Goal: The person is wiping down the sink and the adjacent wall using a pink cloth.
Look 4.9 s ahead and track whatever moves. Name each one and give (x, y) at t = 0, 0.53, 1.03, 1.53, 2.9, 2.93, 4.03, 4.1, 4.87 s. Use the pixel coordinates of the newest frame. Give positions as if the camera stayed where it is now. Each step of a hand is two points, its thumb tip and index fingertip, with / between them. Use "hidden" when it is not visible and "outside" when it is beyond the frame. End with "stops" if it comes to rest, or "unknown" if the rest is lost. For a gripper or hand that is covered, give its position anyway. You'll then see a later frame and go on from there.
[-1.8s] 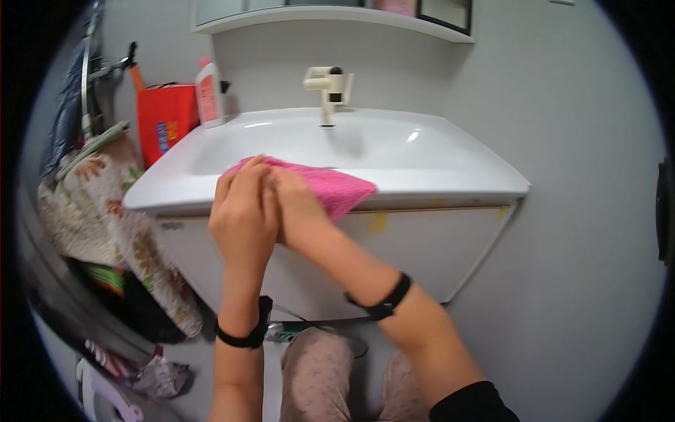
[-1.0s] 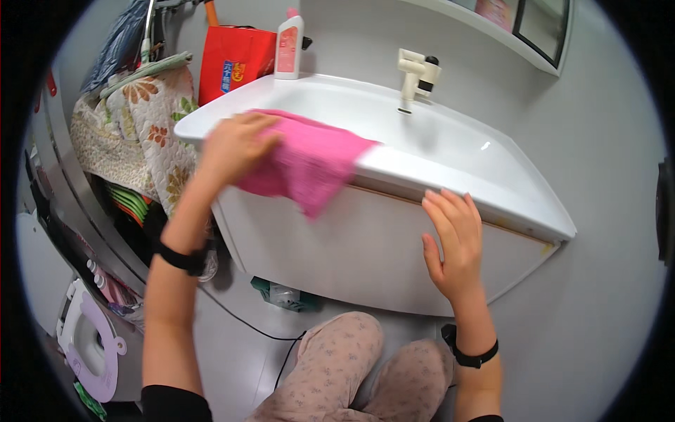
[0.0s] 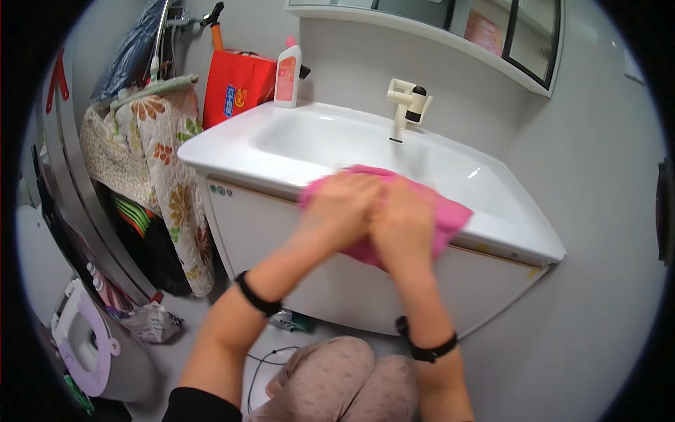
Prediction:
pink cloth: (384, 211) (355, 203) (486, 239) (392, 218) (435, 232) (448, 236) (368, 210) (409, 224) (283, 190)
left hand: (372, 204)/(377, 186) (353, 208)/(364, 184) (479, 234)/(481, 226) (378, 210)/(381, 191) (448, 240)/(444, 218) (459, 242)/(456, 220) (365, 209)/(368, 187) (420, 227)/(422, 205) (267, 172)/(279, 158)
right hand: (377, 200)/(392, 186) (348, 212)/(370, 192) (493, 229)/(495, 220) (381, 219)/(395, 196) (450, 227)/(451, 217) (464, 228)/(465, 218) (378, 212)/(379, 197) (430, 226)/(433, 206) (274, 190)/(282, 157)

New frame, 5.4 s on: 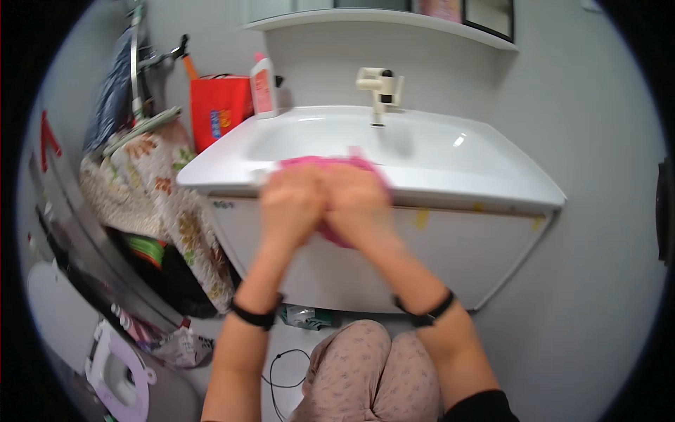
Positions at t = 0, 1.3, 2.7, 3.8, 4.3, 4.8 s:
pink cloth: (329, 193) (464, 205) (523, 212) (317, 193) (413, 203) (475, 212)
left hand: (319, 186)/(316, 179) (480, 186)/(482, 180) (519, 201)/(516, 199) (290, 172)/(296, 161) (410, 181)/(408, 179) (480, 196)/(473, 191)
right hand: (334, 194)/(330, 173) (471, 175)/(479, 157) (519, 192)/(533, 188) (309, 184)/(318, 170) (426, 191)/(424, 181) (486, 202)/(492, 182)

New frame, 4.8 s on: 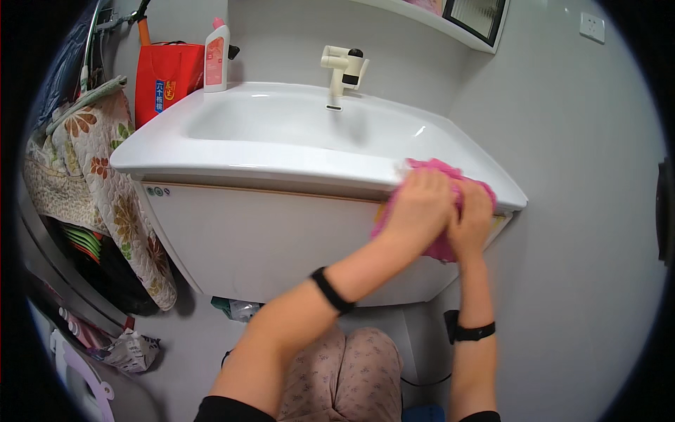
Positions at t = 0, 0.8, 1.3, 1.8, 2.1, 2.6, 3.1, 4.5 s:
pink cloth: (436, 207) (393, 198) (455, 206) (266, 186) (415, 200) (407, 203) (367, 200) (252, 186)
left hand: (443, 191)/(435, 185) (397, 175)/(395, 171) (459, 206)/(445, 185) (270, 162)/(256, 147) (435, 195)/(420, 171) (415, 197)/(405, 170) (323, 167)/(320, 152) (214, 168)/(212, 148)
right hand: (447, 197)/(455, 177) (411, 184)/(409, 177) (458, 204)/(462, 180) (271, 178)/(275, 158) (434, 188)/(438, 175) (412, 200)/(423, 172) (337, 177)/(346, 156) (218, 175)/(225, 146)

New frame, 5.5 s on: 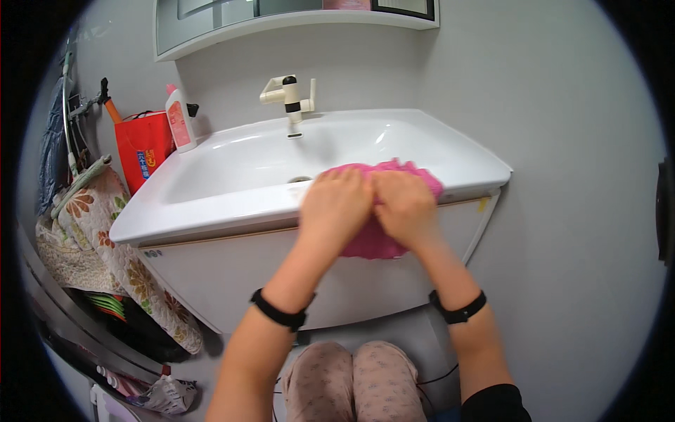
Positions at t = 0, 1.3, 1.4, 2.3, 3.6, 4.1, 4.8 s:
pink cloth: (373, 206) (464, 192) (474, 193) (308, 219) (238, 228) (144, 234) (282, 219)
left hand: (358, 188)/(354, 185) (462, 178)/(450, 170) (474, 177)/(464, 170) (284, 202)/(274, 188) (266, 195)/(252, 177) (144, 210)/(150, 200) (317, 197)/(314, 185)
right hand: (373, 201)/(374, 181) (465, 180)/(465, 165) (478, 181)/(479, 164) (297, 216)/(294, 198) (294, 185)/(305, 161) (335, 174)/(352, 185) (332, 171)/(351, 183)

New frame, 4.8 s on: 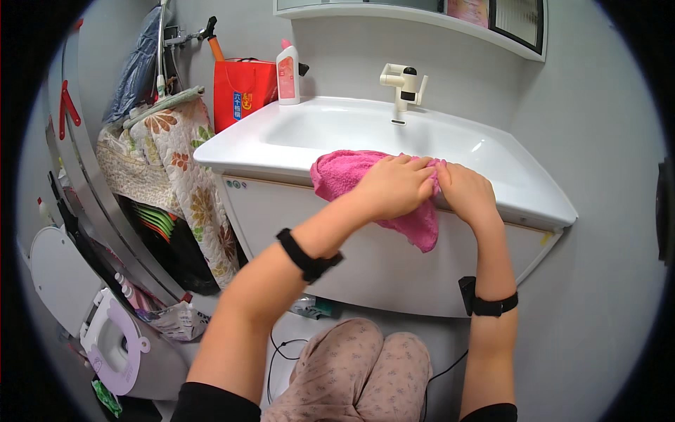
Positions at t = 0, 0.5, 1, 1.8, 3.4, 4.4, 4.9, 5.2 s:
pink cloth: (382, 192) (228, 161) (397, 195) (273, 172) (453, 210) (382, 195) (234, 160) (274, 170)
left hand: (421, 182)/(419, 171) (245, 139)/(257, 131) (432, 185)/(437, 176) (306, 160)/(312, 147) (474, 189)/(468, 177) (375, 167)/(378, 160) (241, 133)/(243, 126) (299, 156)/(307, 148)
right hand: (439, 164)/(449, 181) (443, 167)/(451, 183) (447, 159)/(452, 179) (440, 161)/(453, 184) (510, 173)/(509, 197) (512, 178)/(510, 185) (510, 172)/(512, 195) (512, 173)/(512, 196)

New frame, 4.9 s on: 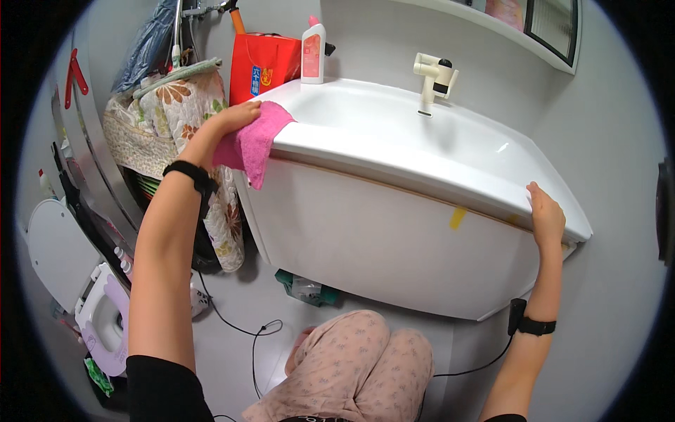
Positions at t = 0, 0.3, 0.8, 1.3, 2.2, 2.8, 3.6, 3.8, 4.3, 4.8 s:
pink cloth: (251, 137) (295, 150) (482, 208) (246, 137) (368, 204) (325, 214) (273, 189) (346, 222) (302, 195) (422, 253)
left hand: (261, 110)/(264, 103) (324, 138)/(332, 131) (509, 200)/(502, 188) (253, 108)/(257, 102) (377, 189)/(376, 161) (356, 200)/(314, 173) (301, 172)/(257, 159) (361, 211)/(357, 183) (322, 175)/(282, 161) (433, 257)/(445, 232)
right hand: (537, 181)/(535, 204) (538, 183)/(535, 205) (538, 184)/(532, 198) (543, 184)/(537, 193) (541, 187)/(535, 193) (545, 186)/(538, 190) (547, 187)/(538, 190) (542, 187)/(535, 190) (547, 191)/(540, 191) (547, 193)/(539, 195)

